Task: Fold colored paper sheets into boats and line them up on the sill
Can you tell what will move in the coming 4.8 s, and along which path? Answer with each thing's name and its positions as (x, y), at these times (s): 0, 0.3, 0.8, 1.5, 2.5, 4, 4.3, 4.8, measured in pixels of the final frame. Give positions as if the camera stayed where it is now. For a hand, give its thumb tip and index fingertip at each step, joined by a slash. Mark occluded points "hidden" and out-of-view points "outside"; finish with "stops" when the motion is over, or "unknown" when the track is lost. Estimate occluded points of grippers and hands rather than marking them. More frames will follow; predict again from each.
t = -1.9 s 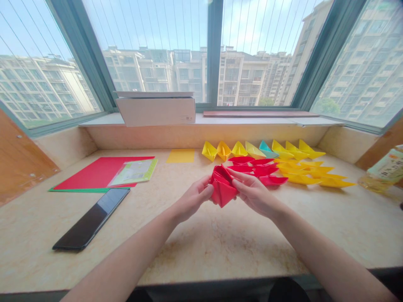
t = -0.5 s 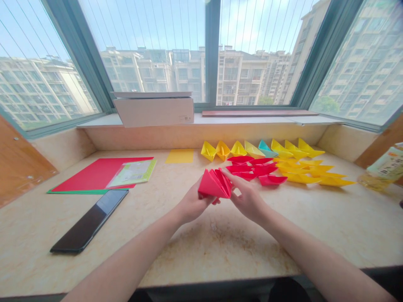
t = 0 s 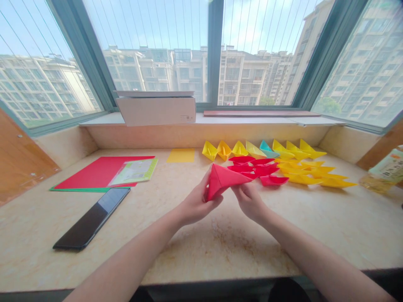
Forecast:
red folded paper boat: (224, 180) (226, 182) (219, 180) (217, 183) (218, 185) (219, 188) stops
left hand: (225, 197)/(220, 169) (222, 189)/(213, 166) (222, 189)/(219, 184) (219, 187)/(212, 168) (218, 184)/(218, 183) (217, 186)/(211, 169) (218, 185)/(215, 184) (221, 186)/(217, 186)
right hand: (230, 183)/(222, 187) (227, 186)/(220, 179) (228, 194)/(229, 165) (230, 190)/(225, 178) (228, 192)/(226, 190) (228, 192)/(219, 178) (227, 193)/(218, 181) (227, 190)/(229, 204)

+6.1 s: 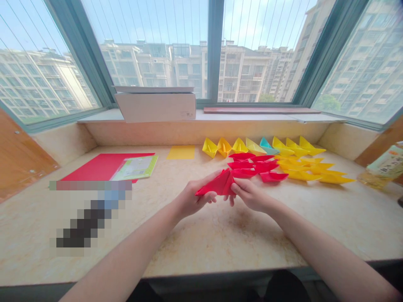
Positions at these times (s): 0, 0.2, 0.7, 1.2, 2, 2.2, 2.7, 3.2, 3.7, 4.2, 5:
red folded paper boat: (219, 184) (218, 185) (222, 186) (225, 184) (219, 175) (217, 176) (218, 181) (213, 184) (212, 183) (210, 179) (213, 170)
left hand: (216, 194)/(220, 172) (211, 186)/(219, 172) (214, 201)/(212, 201) (209, 190)/(209, 201) (213, 172)/(216, 169) (214, 173)/(215, 166) (217, 178)/(217, 167) (217, 179)/(220, 175) (209, 170)/(217, 171) (202, 170)/(205, 173) (217, 179)/(218, 180)
right hand: (230, 185)/(227, 197) (227, 189)/(223, 198) (231, 186)/(234, 195) (231, 186)/(231, 194) (234, 181)/(225, 170) (232, 184)/(223, 170) (223, 197)/(221, 172) (230, 190)/(217, 174) (226, 186)/(214, 174) (231, 180)/(218, 184) (235, 176)/(230, 187)

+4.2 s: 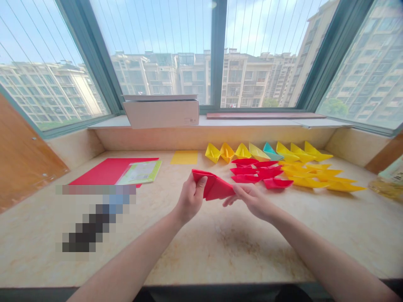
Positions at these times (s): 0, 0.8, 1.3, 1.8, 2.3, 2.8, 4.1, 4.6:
red folded paper boat: (213, 185) (215, 176) (221, 176) (221, 194) (222, 201) (227, 198) (224, 200) (228, 192)
left hand: (205, 176)/(207, 179) (220, 185)/(220, 186) (220, 181)/(215, 175) unknown
right hand: (233, 186)/(221, 190) (238, 183)/(233, 194) (230, 190)/(232, 206) (220, 205)/(223, 212) (223, 212)/(218, 208) (230, 191)/(227, 180) (228, 190)/(226, 197) (239, 178)/(234, 189)

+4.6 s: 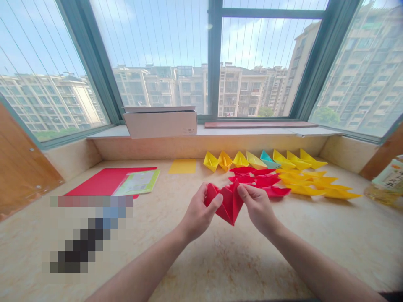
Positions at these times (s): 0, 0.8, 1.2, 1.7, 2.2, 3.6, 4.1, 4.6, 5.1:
red folded paper boat: (227, 202) (227, 202) (225, 206) (228, 201) (229, 200) (230, 201) (222, 191) (216, 184) (218, 187)
left hand: (223, 195)/(220, 195) (220, 209)/(219, 194) (226, 214)/(228, 200) (224, 206)/(214, 197) (223, 205)/(216, 193) (224, 208)/(225, 198) (215, 193)/(215, 190) (215, 191)/(219, 181) (217, 192)/(220, 185)
right hand: (237, 188)/(233, 199) (235, 225)/(228, 185) (228, 208)/(221, 194) (239, 191)/(237, 193) (245, 191)/(241, 192) (232, 206)/(234, 180) (232, 209)/(228, 187) (223, 206)/(224, 184) (227, 202)/(220, 201)

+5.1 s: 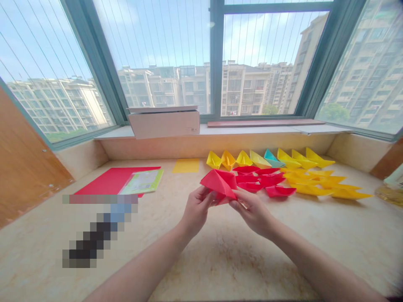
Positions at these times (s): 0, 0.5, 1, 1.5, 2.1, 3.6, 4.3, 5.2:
red folded paper boat: (220, 186) (225, 198) (222, 194) (230, 203) (233, 203) (231, 204) (228, 202) (225, 195)
left hand: (219, 191)/(223, 185) (223, 200)/(229, 195) (214, 195)/(219, 195) (224, 209)/(225, 205) (234, 216)/(234, 190) (222, 195)/(229, 197) (219, 193)/(226, 195) (212, 184)/(219, 181)
right hand: (230, 201)/(223, 200) (235, 194)/(227, 189) (234, 196)/(230, 178) (227, 207)/(226, 191) (237, 201)/(238, 184) (241, 199)/(233, 180) (238, 199)/(230, 180) (235, 193)/(231, 181)

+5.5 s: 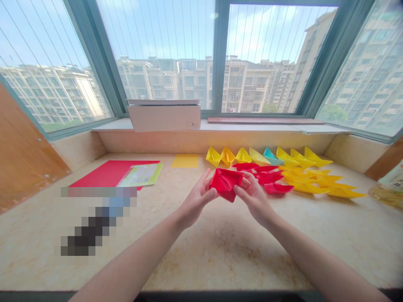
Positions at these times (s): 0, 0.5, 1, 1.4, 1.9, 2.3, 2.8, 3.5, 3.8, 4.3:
red folded paper boat: (226, 184) (222, 187) (223, 188) (221, 188) (226, 204) (227, 194) (224, 202) (224, 197) (230, 199) (237, 211)
left hand: (218, 189)/(216, 168) (213, 187)/(220, 174) (215, 183)/(217, 174) (218, 192)/(219, 173) (225, 207)/(229, 182) (227, 201)/(219, 171) (225, 200)/(222, 177) (224, 195)/(218, 173) (228, 210)/(229, 177) (226, 227)/(232, 181)
right hand: (235, 187)/(235, 175) (235, 190)/(230, 176) (234, 191)/(236, 173) (239, 188)/(229, 185) (231, 194)/(224, 193) (236, 188)/(231, 185) (226, 198)/(222, 201) (226, 193)/(221, 193) (232, 190)/(227, 193) (233, 202)/(225, 195)

